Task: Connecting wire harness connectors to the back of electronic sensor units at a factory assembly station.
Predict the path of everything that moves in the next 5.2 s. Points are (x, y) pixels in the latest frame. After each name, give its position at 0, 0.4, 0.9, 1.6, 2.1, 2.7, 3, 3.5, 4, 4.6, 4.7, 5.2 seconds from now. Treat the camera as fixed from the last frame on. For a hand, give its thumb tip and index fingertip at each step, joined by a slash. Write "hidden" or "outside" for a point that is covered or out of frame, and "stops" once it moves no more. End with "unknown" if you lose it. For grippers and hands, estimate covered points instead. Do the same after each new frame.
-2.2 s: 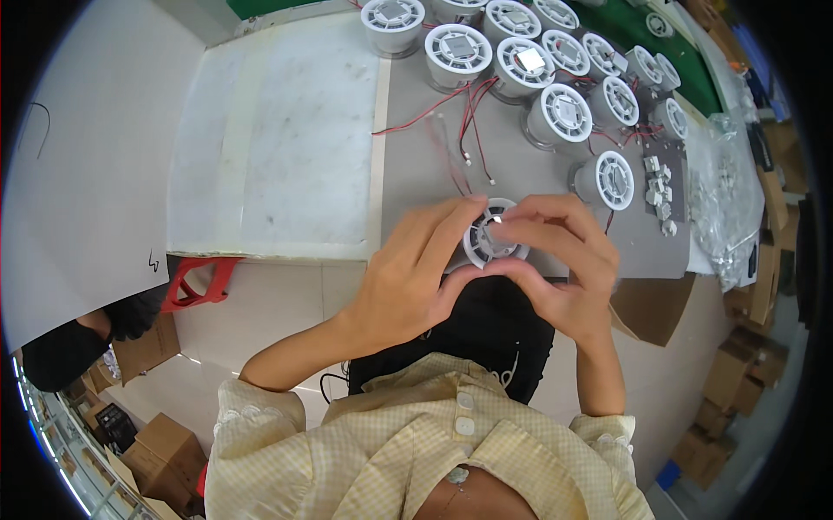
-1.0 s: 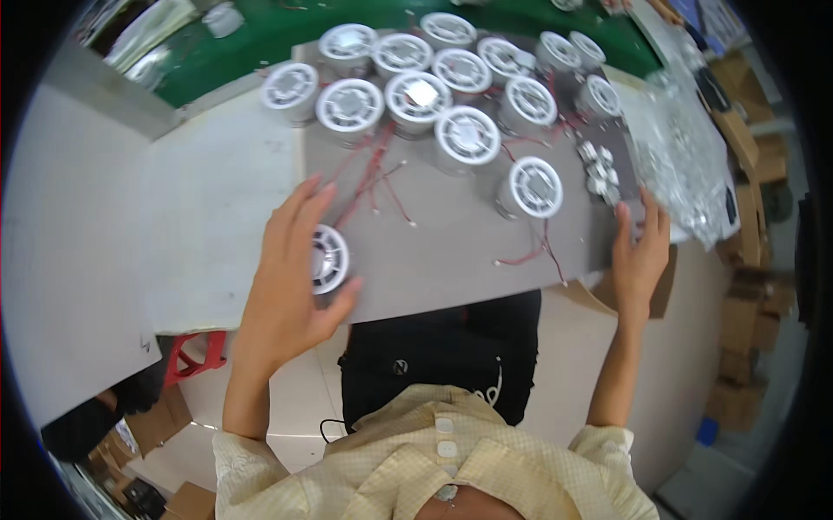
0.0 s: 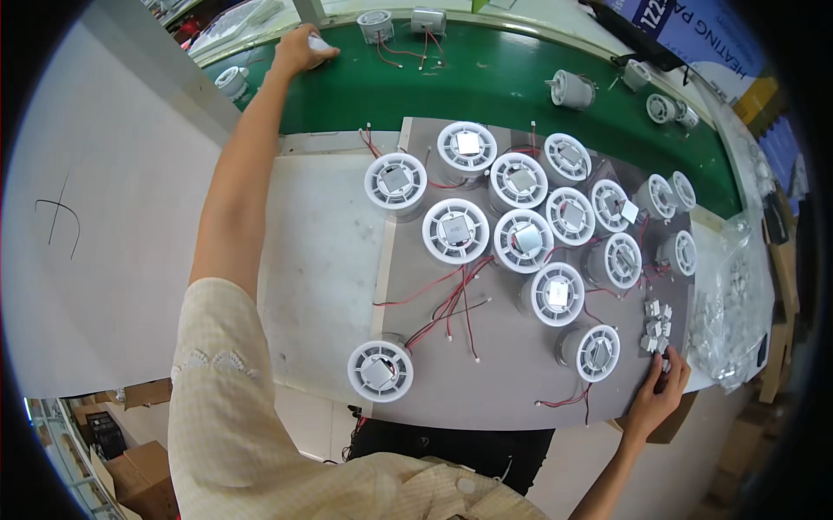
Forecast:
white round sensor unit with wires: (318, 45) (232, 48) (305, 249) (284, 261) stops
white round sensor unit with wires: (376, 26) (376, 26) (376, 26) (364, 31) (238, 177) (250, 190) (256, 197) stops
white round sensor unit with wires: (428, 21) (428, 21) (428, 21) (428, 21) (428, 21) (374, 26) outside (222, 248) hidden hidden hidden (221, 251)
white round sensor unit with wires: (571, 90) (571, 90) (571, 90) (571, 90) (571, 90) (571, 90) (571, 90) (571, 90) (571, 90) (479, 36) (457, 50) (268, 315)
left hand: (340, 55)/(318, 32) (212, 27)/(270, 14) (278, 222)/(300, 223) (369, 41)/(357, 16) (261, 186)/(224, 156) (401, 22)/(371, 18) (369, 13)/outside (220, 270)/(206, 236) (309, 125)/(278, 116) (447, 52)/(442, 12) (418, 68)/(413, 4) (271, 328)/(250, 285)

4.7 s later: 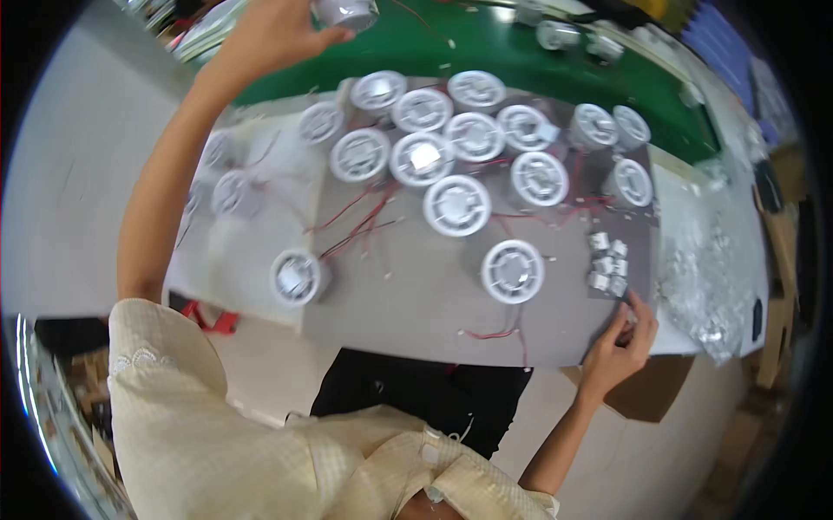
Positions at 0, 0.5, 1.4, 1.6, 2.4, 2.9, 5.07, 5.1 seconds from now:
white round sensor unit with wires: (344, 12) (224, 236) (230, 249) stops
white round sensor unit with wires: (527, 12) (527, 12) (527, 12) (517, 7) (403, 160) (360, 277) stops
small white square connector block: (630, 313) (637, 311) (642, 301) (640, 306) (648, 309) (568, 350) (502, 350) (503, 351)
left hand: (338, 34)/outside (233, 262)/(212, 217) (451, 5)/outside (517, 0)/outside (315, 155)/(322, 79) (382, 294)/(414, 265) (472, 347)/(466, 346) (472, 347)/(465, 345)
right hand: (629, 306)/(637, 293) (632, 302)/(641, 290) (636, 301)/(651, 287) (635, 309)/(649, 294) (646, 305)/(647, 295) (566, 361)/(583, 314) (489, 366)/(508, 326) (486, 366)/(505, 329)

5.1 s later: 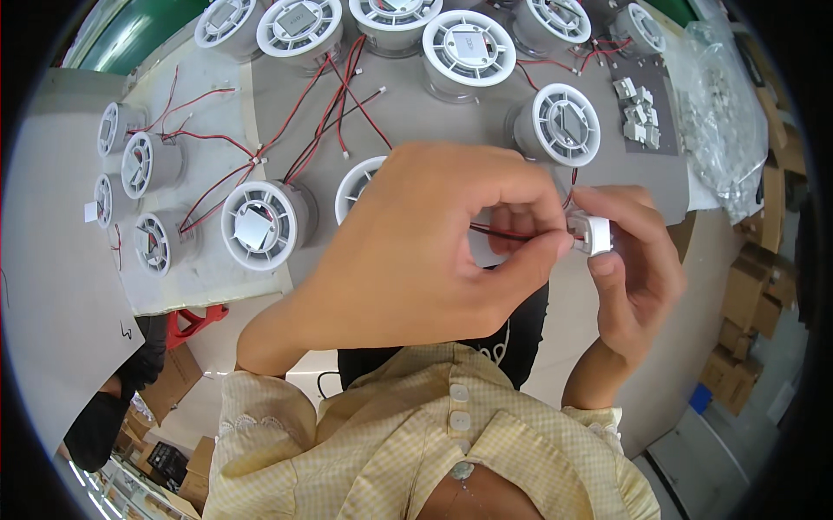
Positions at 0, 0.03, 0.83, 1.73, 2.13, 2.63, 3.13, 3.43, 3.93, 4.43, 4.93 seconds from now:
white round sensor unit with wires: (361, 191) (361, 191) hidden (441, 239) (444, 234) (437, 227) (438, 225) (435, 216) (502, 281) (496, 268) (494, 265)
small white square connector block: (592, 234) (591, 235) (531, 252) (495, 242) (504, 237) (500, 238) (493, 233) (491, 220) (582, 359) (557, 313) (565, 290)
left hand: (551, 240)/(543, 240) (549, 240)/(541, 239) (445, 234)/(464, 209) (434, 271)/(457, 185) (448, 273)/(463, 176) (448, 278)/(450, 168) (443, 269)/(454, 174) (454, 260)/(451, 158) (505, 348)/(503, 170) (503, 344)/(514, 190) (512, 342)/(537, 199)
right hand: (587, 261)/(584, 199) (579, 262)/(580, 204) (530, 271)/(548, 229) (498, 259)/(509, 222) (500, 253)/(516, 217) (488, 256)/(504, 216) (486, 247)/(502, 211) (499, 233)/(503, 197) (568, 328)/(660, 380) (517, 342)/(609, 270) (539, 303)/(580, 262)

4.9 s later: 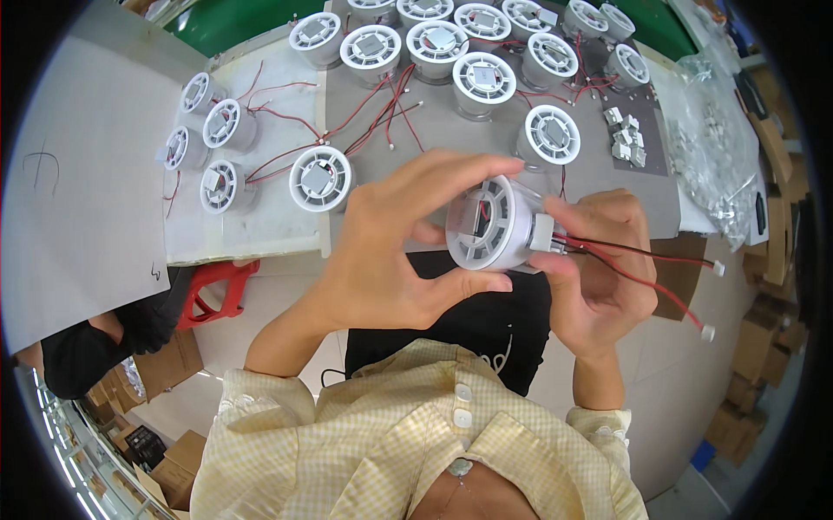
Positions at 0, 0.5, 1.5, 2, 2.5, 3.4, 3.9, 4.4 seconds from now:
white round sensor unit with wires: (492, 222) (440, 144) (266, 17) outside outside hidden hidden hidden
white round sensor unit with wires: hidden outside outside outside (425, 214) (417, 176) (413, 159) (413, 159)
small white square connector block: (543, 233) (504, 136) hidden hidden hidden hidden hidden hidden
small white square connector block: hidden hidden hidden hidden (717, 123) (637, 182) (611, 198) (627, 197)
left hand: (505, 283)/(516, 159) (455, 197)/(433, 68) outside outside (420, 235)/(418, 179) (479, 158)/(501, 151) (533, 167)/(534, 158) (524, 170)/(524, 158)
right hand: (526, 250)/(549, 205) (525, 208)/(607, 98) (704, 128)/(709, 114) (706, 145)/(707, 143) (713, 130)/(715, 118) (647, 197)/(631, 151) (604, 195)/(615, 182) (617, 210)/(626, 176)

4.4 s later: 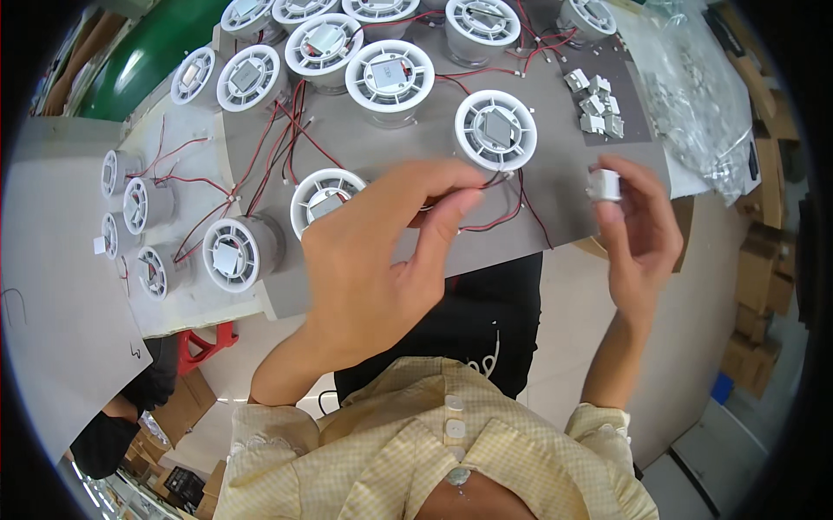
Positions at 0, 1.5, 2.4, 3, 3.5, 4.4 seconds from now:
white round sensor unit with wires: (328, 204) (328, 204) (328, 204) (328, 204) (371, 224) (378, 258)
small white square connector block: (604, 185) (536, 208) (499, 206) (484, 245) (432, 243) (458, 231)
left hand: (458, 193)/(456, 175) (503, 227)/(495, 213) (476, 213)/(469, 204) (416, 255)/(419, 234) (372, 266)/(400, 199) (417, 285)/(386, 197)
right hand: (593, 203)/(600, 158) (538, 232)/(531, 187) (511, 228)/(509, 180) (497, 263)/(486, 232) (456, 258)/(441, 227) (453, 250)/(449, 213)

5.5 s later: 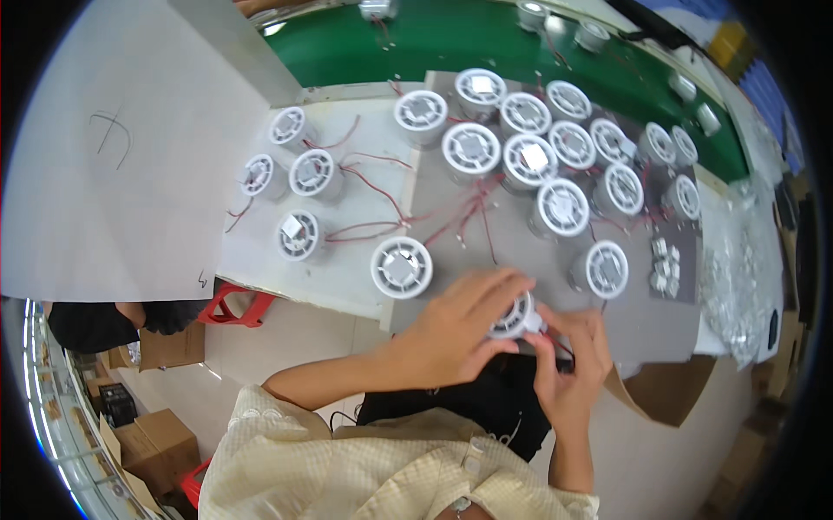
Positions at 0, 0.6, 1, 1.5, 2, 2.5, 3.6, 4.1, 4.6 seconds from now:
white round sensor unit with wires: (512, 313) (526, 364) (362, 248) (324, 38) (309, 53) stops
white round sensor unit with wires: (377, 8) (377, 8) (377, 8) (377, 8) (344, 3) outside (504, 304) (515, 309) (527, 309)
small white square connector block: (535, 322) (562, 362) (465, 114) (340, 42) (334, 44) (329, 46) hidden hidden hidden
small white square connector block: hidden hidden hidden hidden hidden (754, 262) hidden (551, 336) (570, 340)
left hand: (507, 348)/(533, 284) (524, 384)/(554, 312) (415, 163)/(407, 43) (318, 58)/(326, 25) outside outside (498, 344)/(524, 288) (505, 342)/(512, 285) (521, 350)/(542, 287)
right hand: (533, 335)/(544, 310) (555, 377)/(583, 348) (606, 377)/(663, 323) (725, 306)/(735, 286) (737, 246)/(738, 233) (751, 266)/(754, 253) (548, 329)/(535, 308) (523, 336)/(527, 310) (534, 329)/(536, 307)

